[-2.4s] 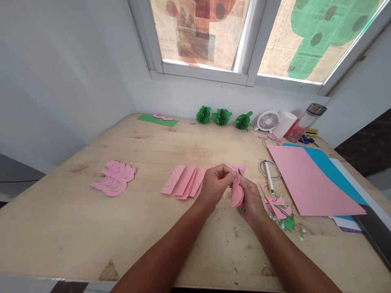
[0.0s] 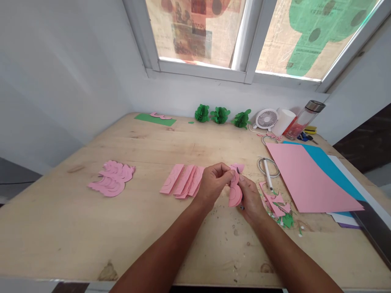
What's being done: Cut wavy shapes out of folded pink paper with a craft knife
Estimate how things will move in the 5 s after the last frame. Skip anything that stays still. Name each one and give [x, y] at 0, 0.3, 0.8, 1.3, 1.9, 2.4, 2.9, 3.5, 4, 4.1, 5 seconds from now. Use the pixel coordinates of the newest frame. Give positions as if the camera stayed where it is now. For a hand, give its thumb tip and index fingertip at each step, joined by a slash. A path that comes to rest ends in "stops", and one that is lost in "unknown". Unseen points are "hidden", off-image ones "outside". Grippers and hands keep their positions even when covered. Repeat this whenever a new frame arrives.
wavy pink paper cutout: [235, 186] [235, 186] [234, 187] [233, 186] [232, 186] [230, 186] [227, 186] stops
small black craft snips: [242, 197] [242, 198] [242, 198] [240, 193] [240, 192] [239, 189] [238, 188] stops

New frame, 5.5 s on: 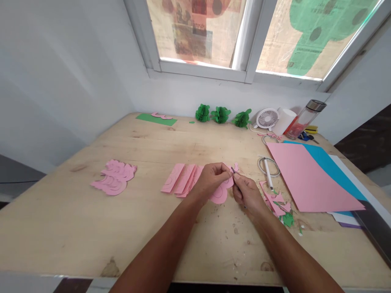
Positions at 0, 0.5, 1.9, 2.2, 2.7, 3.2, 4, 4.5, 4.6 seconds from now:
wavy pink paper cutout: [224, 186] [225, 186] [229, 174] [229, 170] [231, 168] [227, 163] stops
small black craft snips: [237, 185] [237, 184] [249, 176] [249, 176] [251, 176] [241, 183] stops
left hand: [235, 173]/[230, 179] [235, 174]/[231, 180] [227, 164]/[223, 170] [226, 163]/[224, 165] [234, 169]/[233, 172] [229, 164]/[226, 166] [231, 167]/[231, 171] stops
right hand: [235, 174]/[239, 192] [235, 173]/[239, 192] [241, 171]/[241, 176] [241, 171]/[243, 177] [241, 171]/[244, 177] [241, 173]/[232, 180] stops

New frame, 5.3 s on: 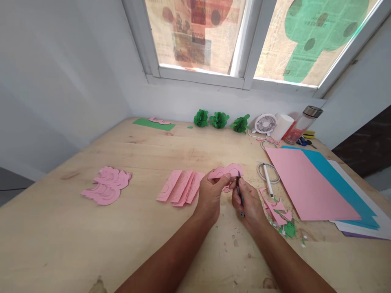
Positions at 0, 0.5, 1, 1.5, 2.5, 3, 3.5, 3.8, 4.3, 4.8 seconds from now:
left hand: [231, 175]/[231, 177] [234, 177]/[232, 184] [234, 177]/[227, 188] [234, 177]/[228, 188] [235, 177]/[229, 187] [235, 177]/[231, 187] [235, 176]/[234, 183] [234, 176]/[234, 182] [231, 175]/[229, 178] [231, 174]/[230, 179]

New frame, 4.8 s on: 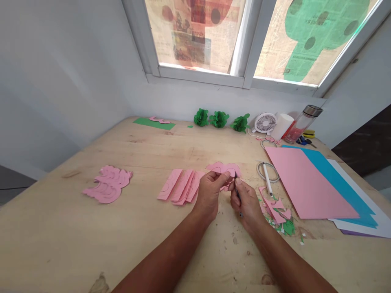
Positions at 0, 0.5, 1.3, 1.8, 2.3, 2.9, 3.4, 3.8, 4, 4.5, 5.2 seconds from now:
left hand: [230, 173]/[229, 178] [232, 174]/[233, 184] [230, 174]/[227, 180] [229, 173]/[224, 181] [230, 173]/[225, 183] [230, 173]/[223, 183] [230, 172]/[225, 182] [231, 173]/[227, 182] stops

